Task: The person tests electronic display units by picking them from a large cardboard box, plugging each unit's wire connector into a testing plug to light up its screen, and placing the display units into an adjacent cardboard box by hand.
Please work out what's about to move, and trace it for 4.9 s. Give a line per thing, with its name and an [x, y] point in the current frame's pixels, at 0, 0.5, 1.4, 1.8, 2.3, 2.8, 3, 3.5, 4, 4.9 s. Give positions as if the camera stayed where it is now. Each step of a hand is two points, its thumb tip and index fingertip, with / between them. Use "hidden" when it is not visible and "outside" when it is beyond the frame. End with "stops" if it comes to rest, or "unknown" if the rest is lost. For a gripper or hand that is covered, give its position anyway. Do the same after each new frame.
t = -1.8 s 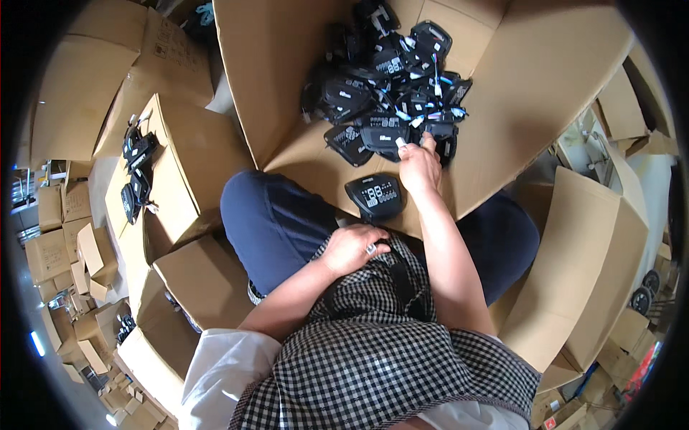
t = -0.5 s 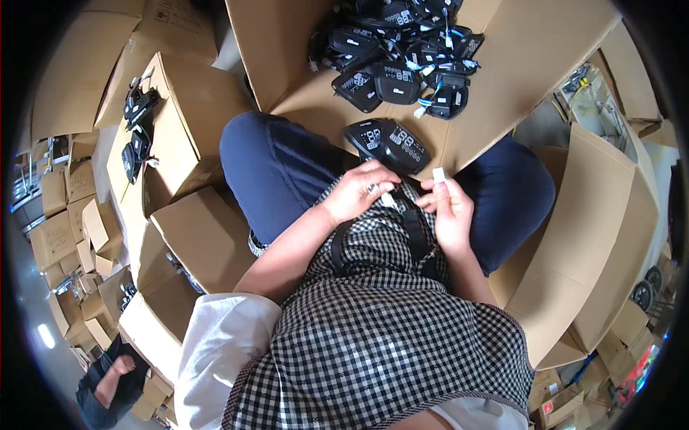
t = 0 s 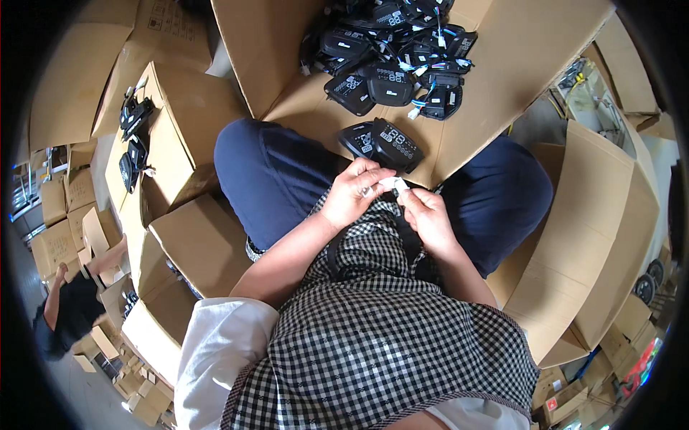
white test plug with wire: [401, 186] [381, 201] [460, 101] [411, 136] [395, 179] [410, 179] [399, 193] [396, 209] [386, 187] [445, 178]
black display unit: [361, 141] [354, 147] [381, 144] [342, 133] [339, 136] [342, 135] [338, 137] [337, 143] [323, 139] [311, 177]
black display unit: [396, 145] [395, 149] [428, 173] [387, 148] [378, 144] [378, 142] [374, 145] [372, 154] [359, 144] [362, 191]
black display unit: [441, 96] [441, 96] [493, 114] [416, 115] [414, 128] [414, 132] [411, 136] [410, 146] [401, 129] [400, 217]
left hand: [386, 190]/[392, 174] [374, 203]/[380, 191] [412, 192]/[405, 191] [379, 173]/[378, 163] [395, 190]/[402, 171] [395, 187]/[395, 174] [392, 199]/[393, 185] [391, 215]/[390, 202] [383, 197]/[380, 184] [352, 200]/[351, 186]
right hand: [403, 193]/[401, 207] [385, 200]/[390, 214] [460, 107]/[457, 111] [409, 146]/[405, 142] [393, 192]/[388, 187] [415, 188]/[414, 193] [400, 199]/[403, 207] [400, 209]/[406, 221] [392, 187]/[393, 205] [425, 199]/[423, 200]

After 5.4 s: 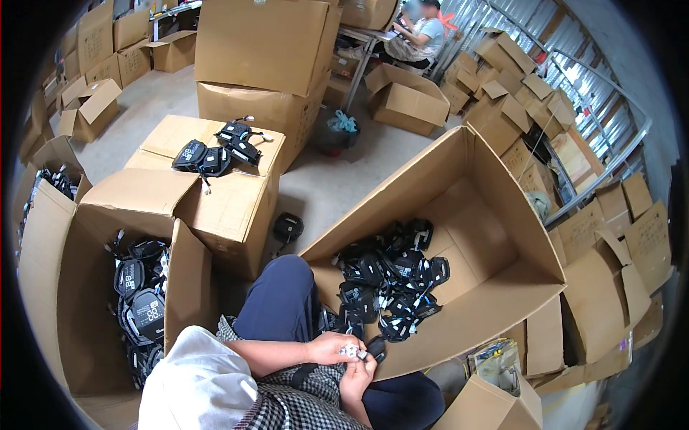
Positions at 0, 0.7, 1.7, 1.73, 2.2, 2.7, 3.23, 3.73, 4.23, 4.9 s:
white test plug with wire: [362, 354] [356, 359] [367, 357] [369, 356] [380, 350] [336, 356] [337, 373] [348, 360] [350, 370] [343, 364]
black display unit: [329, 321] [342, 314] [358, 314] [358, 313] [369, 312] [263, 295] [69, 210] hidden hidden hidden
black display unit: [352, 326] [366, 316] [381, 321] [381, 321] [365, 334] hidden hidden hidden hidden hidden
black display unit: [376, 348] [384, 336] [389, 341] [390, 341] [416, 308] [375, 305] [137, 184] hidden hidden hidden
left hand: [357, 360]/[355, 351] [363, 351]/[366, 347] [363, 359]/[366, 353] [363, 358]/[366, 353] [361, 308]/[359, 315] [362, 290]/[366, 285] [127, 203]/[116, 196] [153, 238]/[133, 218] outside [319, 417]/[350, 426]
right hand: [353, 358]/[356, 354] [360, 361]/[358, 359] [369, 358]/[366, 367] [370, 357]/[367, 365] [376, 355]/[373, 361] [340, 363]/[342, 365] [338, 381]/[339, 383] [351, 366]/[349, 370] [347, 375]/[346, 380] [345, 370]/[344, 375]

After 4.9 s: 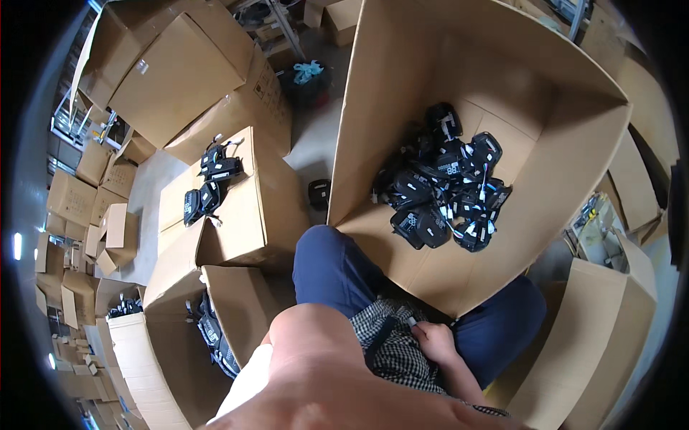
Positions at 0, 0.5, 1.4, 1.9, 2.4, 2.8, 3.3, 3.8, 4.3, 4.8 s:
white test plug with wire: [412, 321] [406, 315] [398, 320] [419, 304] [428, 293] [425, 296] [463, 252] [457, 229] [454, 280] [456, 281]
black display unit: hidden hidden [405, 186] [419, 251] [424, 262] [422, 264] [422, 267] [437, 274] [422, 262] [408, 250]
black display unit: [431, 226] [431, 226] [431, 226] [431, 226] [431, 226] [431, 226] [431, 226] [462, 225] [434, 263] [440, 278]
left hand: outside [390, 177]/[390, 174] [438, 231]/[436, 209] [403, 264]/[400, 262] [422, 296]/[424, 284] [416, 297]/[421, 287] [420, 278]/[409, 283] [440, 295]/[429, 297] [415, 262]/[410, 244] [429, 288]/[435, 277]
right hand: [415, 328]/[418, 332] [411, 322]/[414, 325] [401, 328]/[404, 330] [420, 310]/[423, 317] [428, 298]/[427, 306] [429, 297]/[427, 308] [458, 258]/[452, 262] [458, 231]/[462, 231] [463, 286]/[464, 279] [454, 290]/[452, 296]

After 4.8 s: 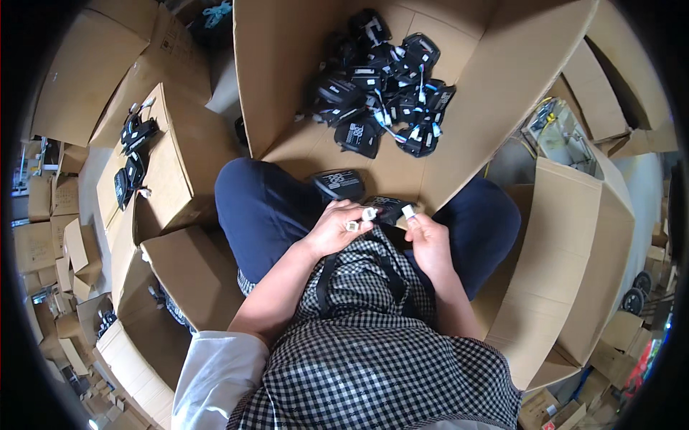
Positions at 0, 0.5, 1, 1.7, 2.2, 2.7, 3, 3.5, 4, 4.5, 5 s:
white test plug with wire: [408, 212] [388, 228] [378, 236] [383, 268] [379, 285] [380, 246] [377, 222] [374, 218] [366, 236] [368, 228] [456, 209]
black display unit: [338, 185] [345, 190] [333, 186] [92, 359] hidden hidden hidden hidden hidden hidden hidden
black display unit: [389, 210] [387, 217] [379, 208] [90, 318] hidden hidden hidden hidden hidden hidden hidden
black display unit: hidden hidden hidden hidden hidden hidden hidden hidden [367, 142] [335, 209] [322, 212]
black display unit: [420, 138] [420, 138] [420, 138] [420, 138] [420, 138] [420, 138] [420, 138] [415, 132] [393, 179] [396, 203] [420, 153]
left hand: [374, 228]/[379, 212] [376, 236]/[379, 219] [360, 233]/[378, 219] [92, 371]/[89, 362] [131, 312]/[115, 312] [377, 188]/[364, 165] [399, 119]/[403, 106] [393, 100]/[393, 98] [372, 189]/[369, 178] [357, 247]/[363, 239] [344, 249]/[344, 229]
right hand: [407, 223]/[406, 231] [388, 235]/[384, 248] [387, 234]/[386, 249] [383, 272]/[379, 281] [378, 292]/[376, 301] [383, 254]/[384, 260] [377, 233]/[379, 240] [377, 224]/[377, 230] [370, 245]/[371, 250] [369, 239]/[359, 236] [441, 219]/[437, 217]

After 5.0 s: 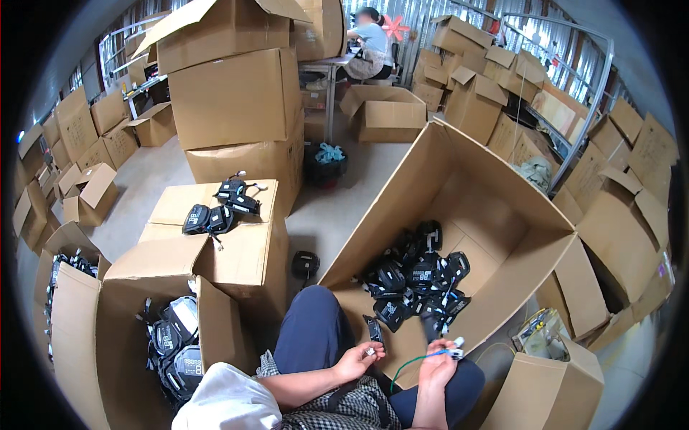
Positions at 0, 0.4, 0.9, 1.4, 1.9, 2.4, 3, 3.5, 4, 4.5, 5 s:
white test plug with wire: [458, 343] [404, 361] [408, 360] [420, 354] [395, 389] [399, 364] [399, 366] [405, 361] [404, 363] [412, 351] [397, 363]
black display unit: [374, 330] [377, 342] [383, 335] [387, 333] [384, 352] [393, 331] [397, 330] [398, 328] [397, 338] [400, 325] [398, 326]
black display unit: [434, 326] [405, 345] [402, 352] [406, 337] [402, 370] [393, 357] [391, 358] [394, 356] [396, 364] [394, 351] [393, 354]
left hand: [377, 357]/[381, 346] [387, 381]/[400, 366] [393, 365]/[396, 358] [394, 364]/[401, 360] [395, 385]/[396, 383] [396, 357]/[394, 361] [397, 357]/[395, 361] [398, 355]/[399, 357] [396, 376]/[397, 375] [398, 346]/[395, 352] [397, 357]/[393, 361]
right hand: [448, 348]/[446, 346] [404, 366]/[394, 358] [408, 364]/[399, 357] [417, 357]/[410, 356] [398, 377]/[391, 372] [401, 369]/[400, 376] [402, 370]/[400, 378] [408, 363]/[405, 371] [403, 369]/[404, 372] [410, 355]/[407, 362] [401, 366]/[400, 375]

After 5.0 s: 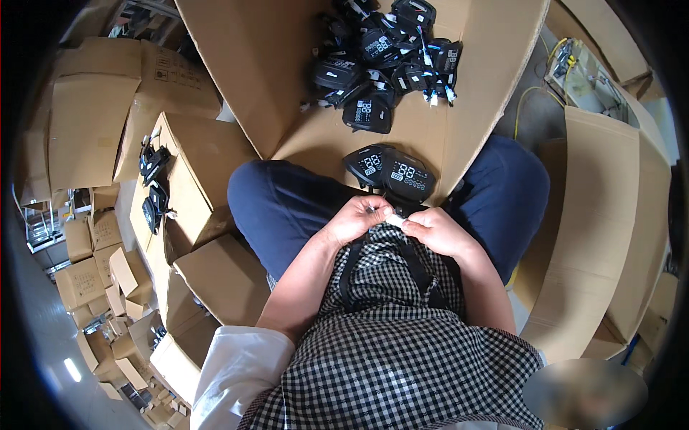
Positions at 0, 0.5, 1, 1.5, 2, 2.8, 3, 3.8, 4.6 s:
white test plug with wire: [396, 220] [407, 203] [391, 213] [399, 207] [400, 222] [404, 209] [394, 208] hidden [411, 222]
black display unit: [368, 164] [367, 164] [364, 163] [364, 160] [338, 144] hidden hidden hidden hidden
black display unit: [409, 176] [411, 174] [406, 168] [403, 160] [374, 165] [208, 300] hidden hidden hidden
black display unit: hidden hidden hidden hidden hidden [443, 59] [443, 59] [447, 49] [387, 209]
left hand: [392, 212]/[393, 216] [390, 220]/[397, 195] [401, 226]/[391, 172] [404, 232]/[387, 173] [360, 194]/[348, 159] [198, 293]/[199, 307] [172, 286]/[164, 273] [446, 92]/[444, 92] [395, 251]/[406, 243]
right hand: [404, 224]/[412, 233] [415, 201]/[415, 214] [393, 217]/[389, 233] [399, 210]/[395, 226] [404, 226]/[400, 241] [407, 212]/[405, 228] [398, 213]/[400, 233] [391, 210]/[399, 217] [414, 232]/[414, 246]

